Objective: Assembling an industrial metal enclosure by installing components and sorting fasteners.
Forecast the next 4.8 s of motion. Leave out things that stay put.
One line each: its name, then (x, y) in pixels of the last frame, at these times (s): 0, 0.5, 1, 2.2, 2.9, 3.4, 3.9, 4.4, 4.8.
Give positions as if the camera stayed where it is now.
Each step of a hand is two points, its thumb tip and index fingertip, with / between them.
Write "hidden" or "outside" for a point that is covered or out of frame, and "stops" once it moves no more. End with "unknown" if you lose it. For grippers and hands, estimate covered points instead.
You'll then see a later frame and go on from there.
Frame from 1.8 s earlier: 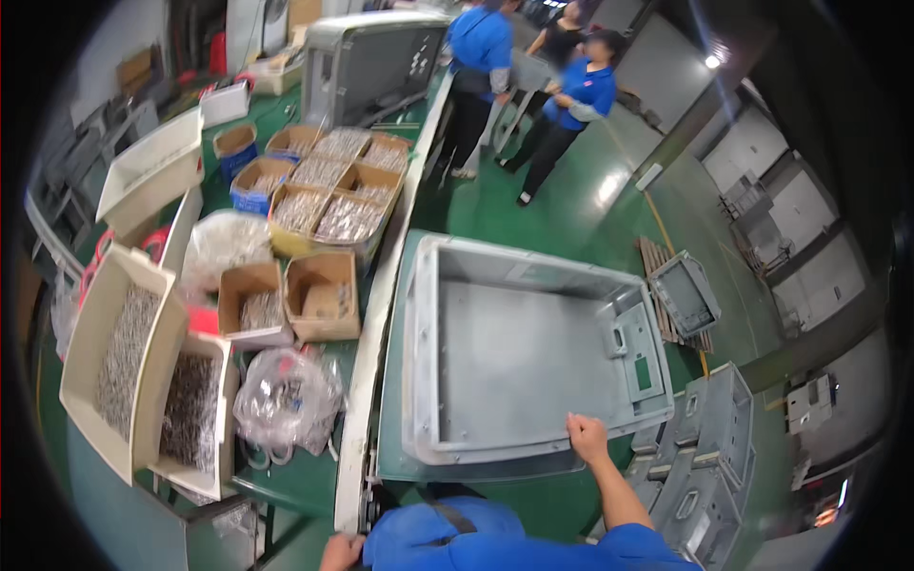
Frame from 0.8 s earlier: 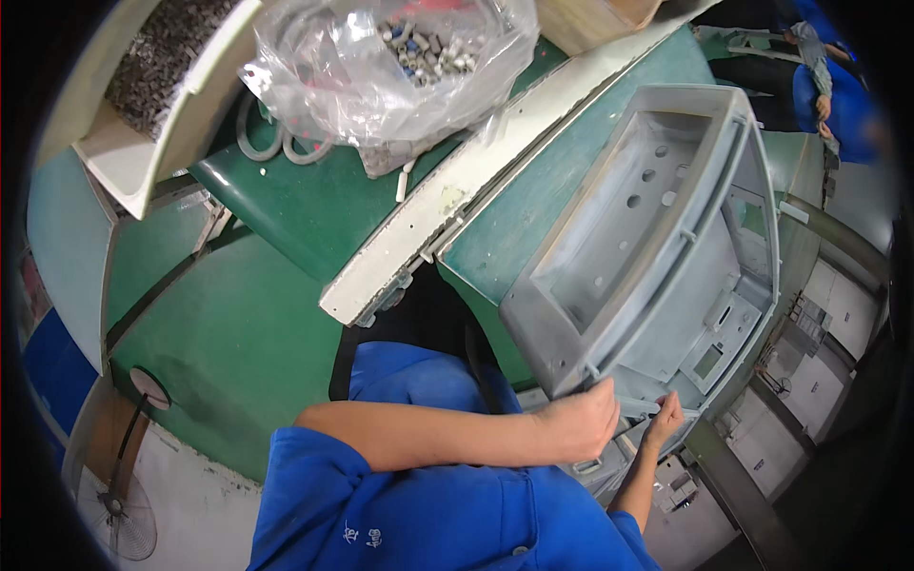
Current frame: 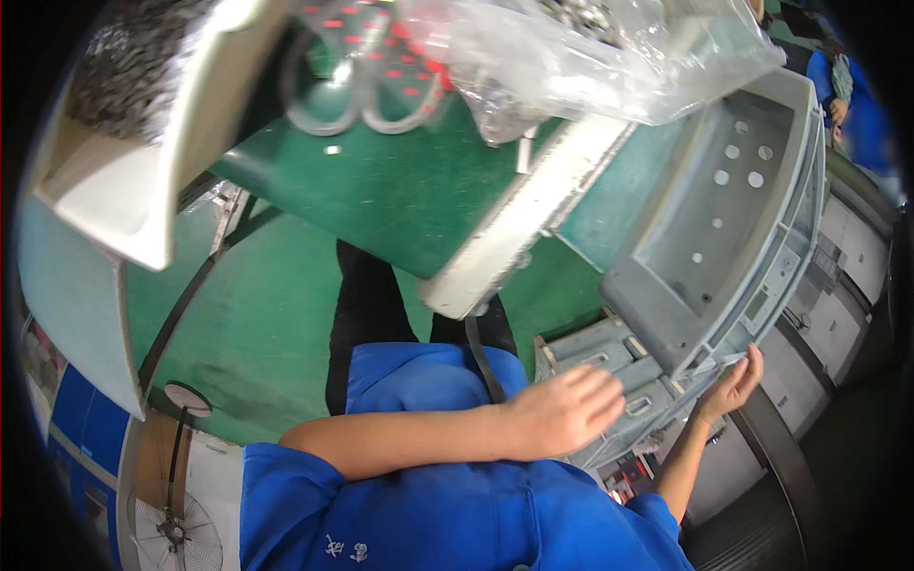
left hand: (593, 428)/(620, 399) (312, 315)/(324, 286) (255, 236)/(307, 156) unknown
right hand: (745, 362)/(752, 348) (478, 359)/(482, 338) (495, 326)/(495, 297) unknown

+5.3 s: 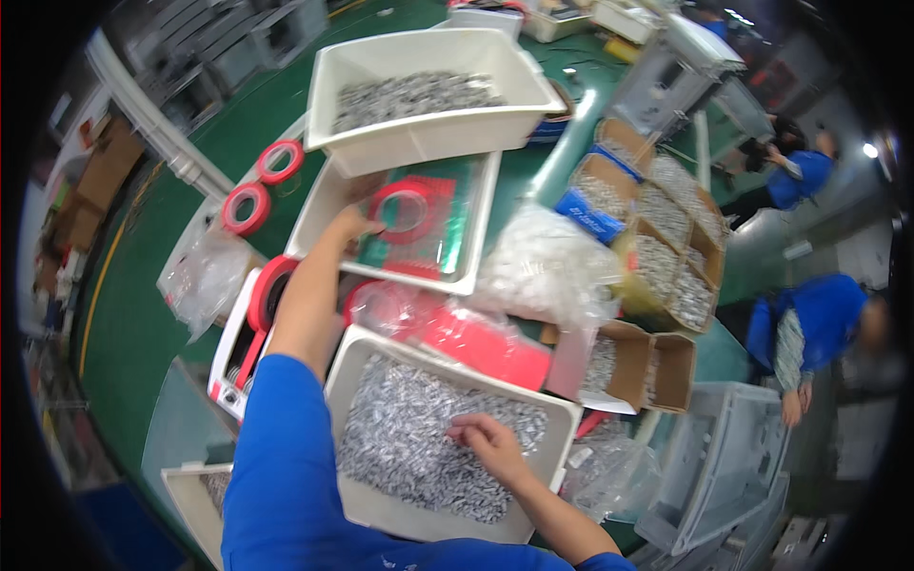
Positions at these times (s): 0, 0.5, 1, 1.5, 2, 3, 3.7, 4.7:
clear sheet of green dot stickers: hidden hidden hidden (409, 232) (434, 251) (490, 432) (470, 429) hidden
green dot sticker: hidden hidden hidden hidden hidden hidden (526, 377) (618, 501)
left hand: (383, 229)/(366, 223) (345, 226)/(339, 229) (374, 258)/(351, 222) (395, 216)/(389, 203) (431, 253)/(438, 237) (521, 392)/(521, 366) (506, 395)/(521, 369) (564, 472)/(579, 460)
right hand: (467, 431)/(454, 422) (453, 428)/(442, 420) (463, 432)/(453, 425) (475, 432)/(463, 426) (489, 284)/(482, 268) (548, 390)/(564, 381) (538, 394)/(545, 387) (619, 509)/(620, 499)

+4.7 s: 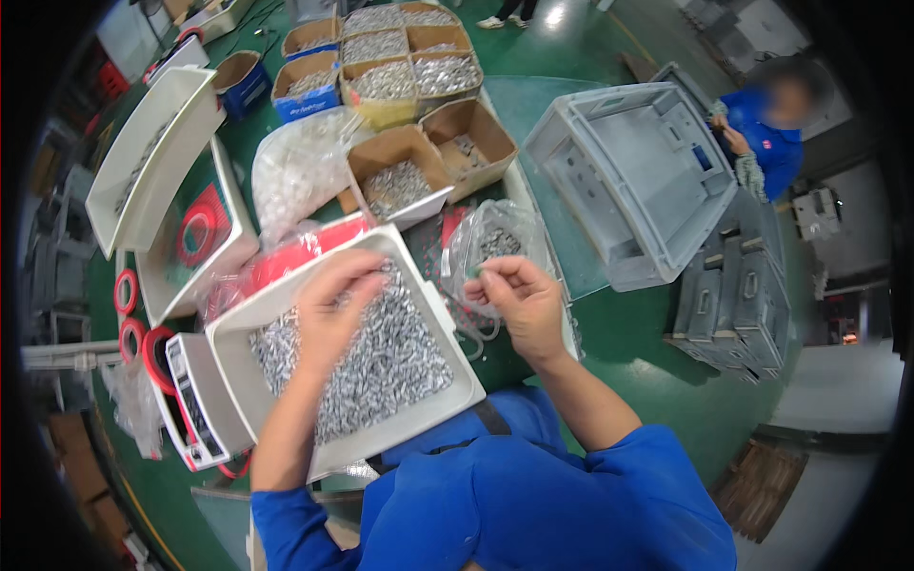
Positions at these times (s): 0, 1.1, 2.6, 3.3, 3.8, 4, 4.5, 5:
gray metal enclosure: (633, 178) (633, 178) (643, 170) (655, 199) (666, 229) (678, 241) (724, 303) (741, 271)
green dot sticker: (477, 273) (680, 338) hidden hidden hidden hidden (781, 328) hidden
left hand: (377, 285)/(378, 263) (672, 352)/(688, 338) (589, 234)/(588, 236) (634, 217)/(639, 212) (665, 270)/(672, 260) (696, 293)/(704, 280) (778, 322)/(785, 317) (857, 204)/(851, 191)
right hand: (486, 280)/(479, 270) (681, 337)/(673, 342) (624, 229)/(637, 225) (637, 295)/(647, 284) (671, 345)/(676, 327) (692, 370)/(693, 349) (766, 417)/(770, 390) (858, 315)/(840, 303)

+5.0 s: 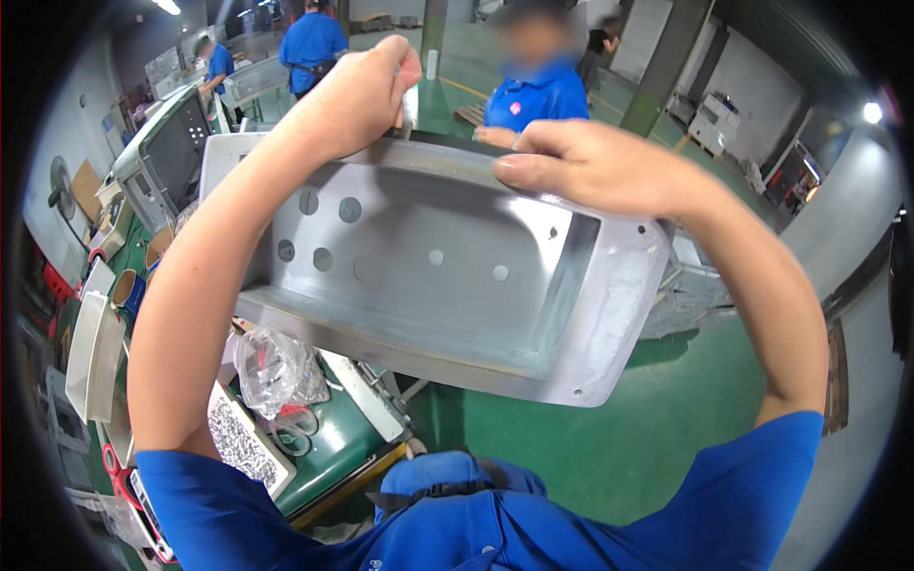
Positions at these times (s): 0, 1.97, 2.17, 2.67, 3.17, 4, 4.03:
gray metal enclosure: (428, 264) (425, 278) (429, 279) (426, 289) (432, 302) stops
green dot sticker: hidden hidden (565, 261) (561, 268) (556, 274) (557, 285) (558, 285)
left hand: (411, 74)/(403, 74) (545, 260)/(543, 255) (551, 262)/(548, 259) (552, 267)/(547, 259) (543, 276)/(544, 267) (546, 284)/(539, 279) (546, 284)/(539, 279)
right hand: (499, 170)/(536, 182) (482, 178)/(525, 194) (490, 180)/(532, 198) (490, 199)/(531, 207) (481, 208)/(531, 216) (487, 215)/(543, 228) (487, 215)/(543, 228)

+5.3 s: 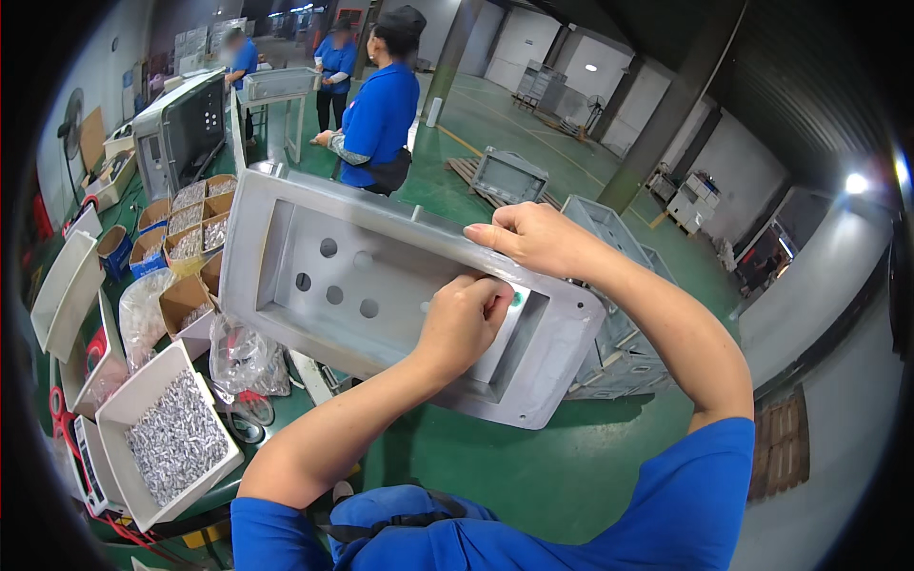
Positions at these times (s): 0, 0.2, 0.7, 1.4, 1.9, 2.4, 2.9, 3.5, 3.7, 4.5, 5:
gray metal enclosure: (406, 295) (411, 302) (421, 305) (412, 309) (408, 308) (408, 308) (414, 307) (410, 313) (412, 316) (395, 337) (390, 347)
green dot sticker: (514, 300) (510, 298) (494, 300) (510, 306) (512, 306) (513, 307) (516, 307) (511, 308) (512, 313) (504, 342) (499, 359)
left hand: (504, 298)/(502, 293) (500, 300)/(501, 293) (478, 301)/(483, 295) (496, 310)/(498, 300) (501, 305)/(498, 300) (503, 306)/(497, 303) (501, 301)/(499, 296) (497, 310)/(495, 299) (504, 316)/(495, 307) (465, 378)/(500, 347) (460, 385)/(494, 363)
right hand: (468, 232)/(512, 252) (465, 234)/(507, 254) (453, 237)/(481, 248) (463, 244)/(501, 260) (463, 244)/(504, 260) (466, 246)/(505, 259) (469, 247)/(508, 261) (464, 250)/(498, 261) (464, 256)/(499, 265) (462, 293)/(499, 298) (455, 311)/(488, 315)

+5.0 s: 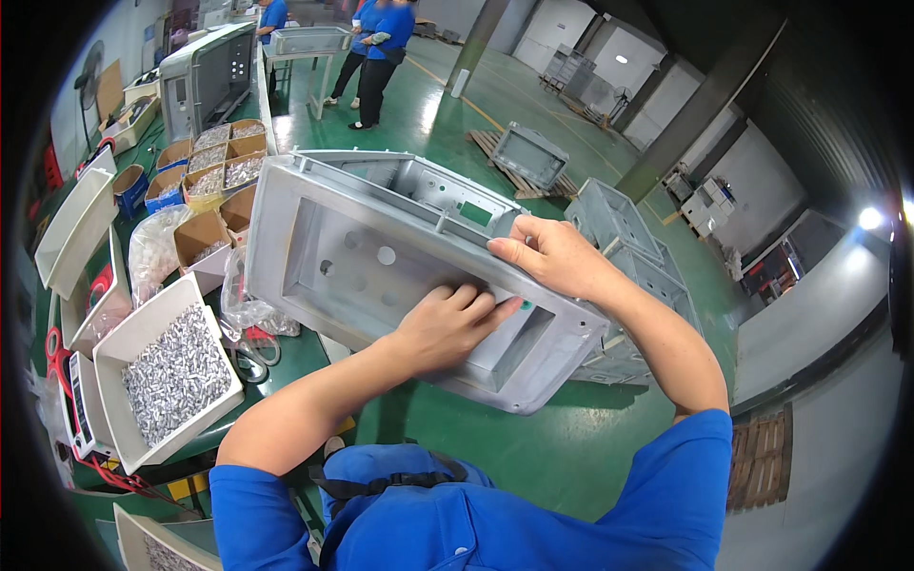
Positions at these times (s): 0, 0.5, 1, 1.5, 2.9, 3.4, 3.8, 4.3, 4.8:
gray metal enclosure: (423, 278) (415, 292) (382, 324) (374, 297) (368, 310) (380, 305) (377, 292) (386, 266) (420, 227)
green dot sticker: (526, 304) (510, 310) (493, 317) (474, 325) hidden hidden hidden hidden hidden
left hand: (484, 327)/(521, 307) (473, 371)/(470, 362) (377, 420)/(358, 410) (374, 395)/(359, 369) (452, 335)/(442, 329) (348, 342)/(355, 340) (335, 373)/(329, 370) (370, 341)/(353, 341) (453, 297)/(430, 303)
right hand: (494, 247)/(521, 258) (477, 281)/(504, 288) (422, 358)/(439, 360) (443, 270)/(476, 292) (424, 276)/(445, 296) (386, 353)/(408, 354) (495, 251)/(509, 235) (498, 267)/(500, 266) (492, 213)/(489, 209)

